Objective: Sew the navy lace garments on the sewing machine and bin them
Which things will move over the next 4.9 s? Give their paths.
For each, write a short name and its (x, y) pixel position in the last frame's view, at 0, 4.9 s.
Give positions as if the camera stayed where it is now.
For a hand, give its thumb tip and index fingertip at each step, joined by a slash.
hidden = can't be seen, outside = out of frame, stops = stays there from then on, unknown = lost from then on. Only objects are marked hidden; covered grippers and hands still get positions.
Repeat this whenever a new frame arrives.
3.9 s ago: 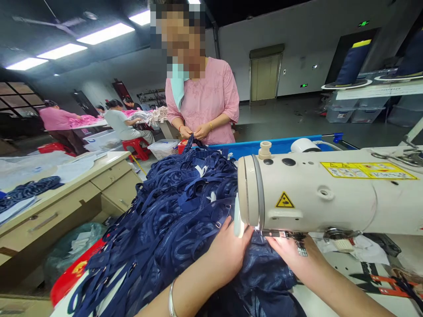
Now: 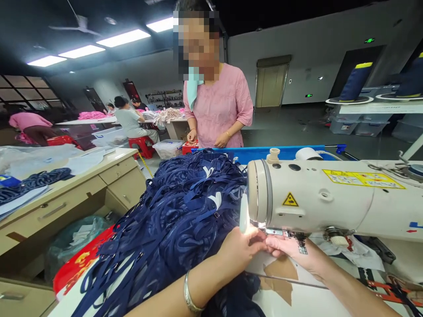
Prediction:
left hand: (266, 246)/(267, 244) outside

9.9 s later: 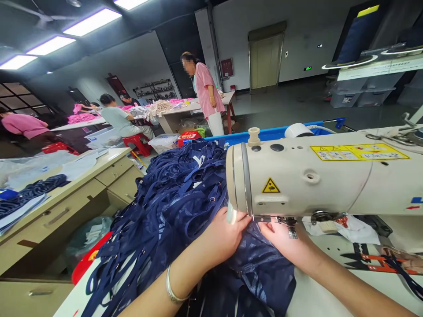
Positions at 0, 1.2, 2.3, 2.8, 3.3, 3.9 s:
right hand: (269, 226)/(265, 225) (265, 220)/(273, 231) stops

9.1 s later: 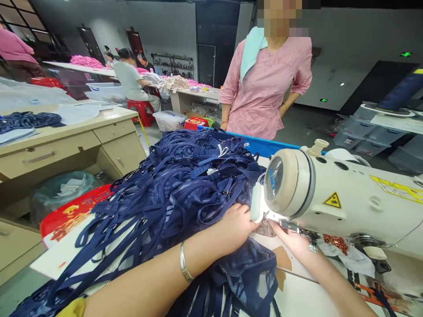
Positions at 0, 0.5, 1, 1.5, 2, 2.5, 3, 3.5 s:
navy lace garment: (248, 269) (250, 267) (247, 261) (240, 278) (219, 243) (219, 238) (223, 219) (222, 232)
left hand: (252, 229)/(261, 224) (252, 229)/(262, 223) (252, 225)/(260, 222) (256, 250)/(254, 235) (215, 239)/(234, 214) (215, 221)/(229, 202) (257, 171)/(259, 160) (248, 200)/(251, 191)

